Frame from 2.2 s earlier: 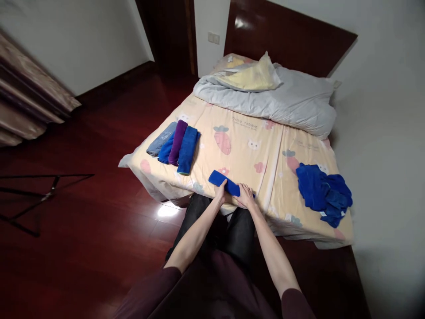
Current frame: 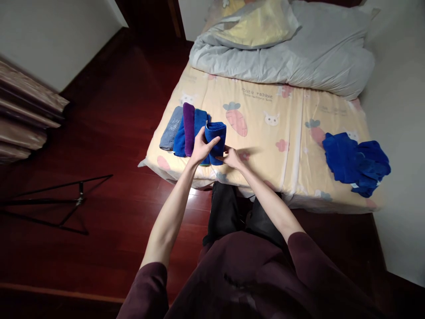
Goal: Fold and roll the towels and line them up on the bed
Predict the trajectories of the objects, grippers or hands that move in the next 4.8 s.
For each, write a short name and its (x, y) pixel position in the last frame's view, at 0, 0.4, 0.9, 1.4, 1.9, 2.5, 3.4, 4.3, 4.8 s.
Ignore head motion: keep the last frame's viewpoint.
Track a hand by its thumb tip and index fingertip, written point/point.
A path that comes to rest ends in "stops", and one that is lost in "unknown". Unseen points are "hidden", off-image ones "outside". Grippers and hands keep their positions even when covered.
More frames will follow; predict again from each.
rolled blue towel: (216, 142) (216, 142) (218, 135) (221, 135) (210, 133) (214, 139) stops
bright blue towel: (343, 157) (343, 157) (343, 157) (343, 157) (343, 157) (343, 152) (385, 157) (277, 255) (262, 229)
left hand: (221, 137)/(215, 130) (222, 139)/(215, 129) (220, 147)/(201, 121) (234, 144)/(233, 135) (215, 137)/(215, 132) (231, 227)/(240, 226) (250, 231)/(254, 233) (288, 242)/(282, 226) (242, 237)/(238, 234)
right hand: (216, 157)/(216, 150) (215, 158)/(216, 149) (217, 161)/(231, 139) unknown

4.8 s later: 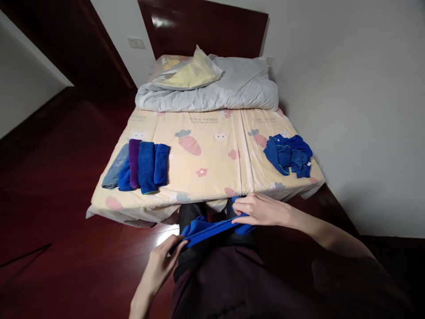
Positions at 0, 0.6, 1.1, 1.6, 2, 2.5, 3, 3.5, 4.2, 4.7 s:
bright blue towel: (211, 229) (207, 242) (211, 212) (214, 211) (228, 181) (222, 150) (226, 165) stops
left hand: (186, 243)/(186, 243) (134, 276)/(135, 269) (101, 240)/(110, 236) (95, 233)/(111, 227) (140, 164)/(140, 161) (151, 159)/(155, 160) (170, 193)/(173, 191) (181, 184)/(182, 180) (206, 176)/(205, 168) (205, 176)/(204, 169)
right hand: (233, 223)/(240, 218) (266, 232)/(272, 229) (287, 187)/(281, 184) (303, 192)/(299, 194) (296, 153)/(296, 153) (285, 156)/(285, 152) (273, 179)/(270, 178) (267, 181)/(266, 180) (209, 176)/(207, 167) (261, 168)/(262, 163)

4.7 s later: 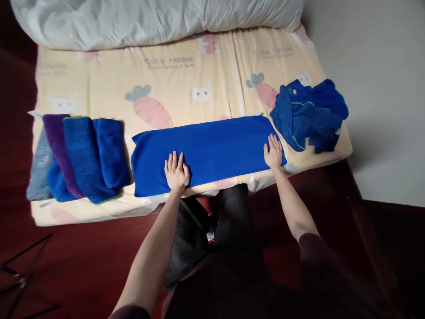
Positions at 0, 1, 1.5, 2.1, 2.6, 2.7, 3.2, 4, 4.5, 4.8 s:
teal-blue towel with green trim: (296, 117) (296, 117) (296, 117) (296, 117) (294, 108) (294, 105) (296, 113) stops
left hand: (185, 164)/(182, 152) (153, 167)/(147, 156) (131, 142)/(137, 138) (157, 145)/(149, 137) (158, 146)/(146, 135) (158, 146)/(147, 135) (160, 147)/(149, 131) (158, 146)/(147, 135) (159, 164)/(150, 153) (160, 196)/(146, 186)
right hand: (267, 144)/(268, 135) (267, 145)/(267, 136) (266, 145)/(267, 136) (266, 145)/(266, 136) (282, 118)/(284, 115) (280, 114)/(280, 113) (260, 117)/(262, 114) (261, 119)/(265, 110) (260, 140)/(262, 129) (275, 156)/(278, 147)

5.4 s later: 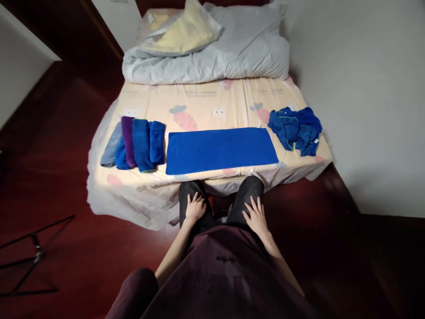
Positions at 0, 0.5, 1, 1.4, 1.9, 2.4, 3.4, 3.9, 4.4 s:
bright blue towel: (221, 150) (221, 150) (221, 150) (221, 150) (221, 150) (221, 147) (221, 144) (222, 143) (227, 141)
left hand: (205, 203)/(206, 200) (206, 208)/(209, 205) (204, 207)/(207, 206) (207, 183)/(211, 182) (221, 139)/(222, 136) (223, 132)/(221, 128) unknown
right hand: (245, 211)/(244, 203) (225, 203)/(224, 198) (225, 170)/(224, 169) (224, 167)/(224, 167) (226, 169)/(225, 167) (226, 168)/(225, 162) (225, 167)/(223, 163) (226, 164)/(225, 165) (255, 154)/(252, 164)

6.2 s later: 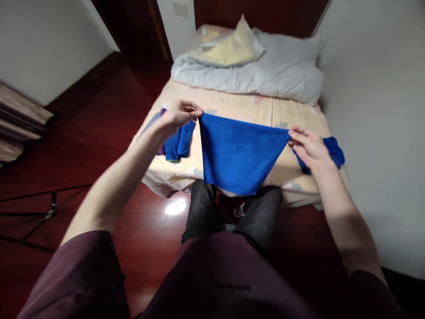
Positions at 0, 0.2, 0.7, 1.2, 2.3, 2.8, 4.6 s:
bright blue towel: (239, 153) (239, 134) (233, 141) (231, 153) stops
left hand: (207, 113)/(201, 112) (212, 97)/(209, 93) (208, 154)/(206, 153) (207, 164)/(203, 163) (208, 173)/(204, 171) (217, 143)/(211, 148) (220, 126)/(219, 126)
right hand: (285, 131)/(292, 129) (279, 108)/(286, 110) (256, 162)/(258, 163) (249, 172)/(253, 174) (250, 179)/(255, 182) (249, 155)/(253, 156) (248, 133)/(250, 132)

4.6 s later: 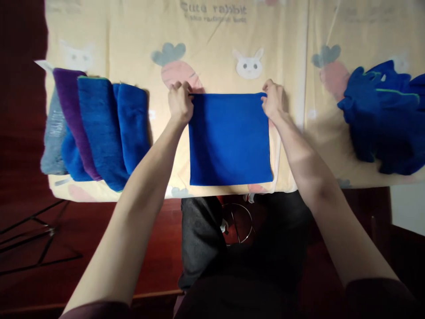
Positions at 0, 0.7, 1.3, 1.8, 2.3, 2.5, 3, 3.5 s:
bright blue towel: (230, 139) (230, 138) (230, 138) (230, 138) (230, 138) (230, 138) (231, 139) (232, 148)
left hand: (198, 90)/(197, 89) (218, 140)/(212, 123) (209, 186)/(203, 168) (203, 222)/(204, 208) (197, 203)/(193, 189) (199, 190)/(196, 180) (199, 189)/(196, 189) (197, 194)/(193, 187)
right hand: (258, 93)/(261, 89) (239, 137)/(243, 119) (255, 176)/(260, 158) (290, 207)/(283, 199) (273, 192)/(270, 182) (271, 189)/(269, 178) (268, 184)/(269, 189) (273, 198)/(273, 190)

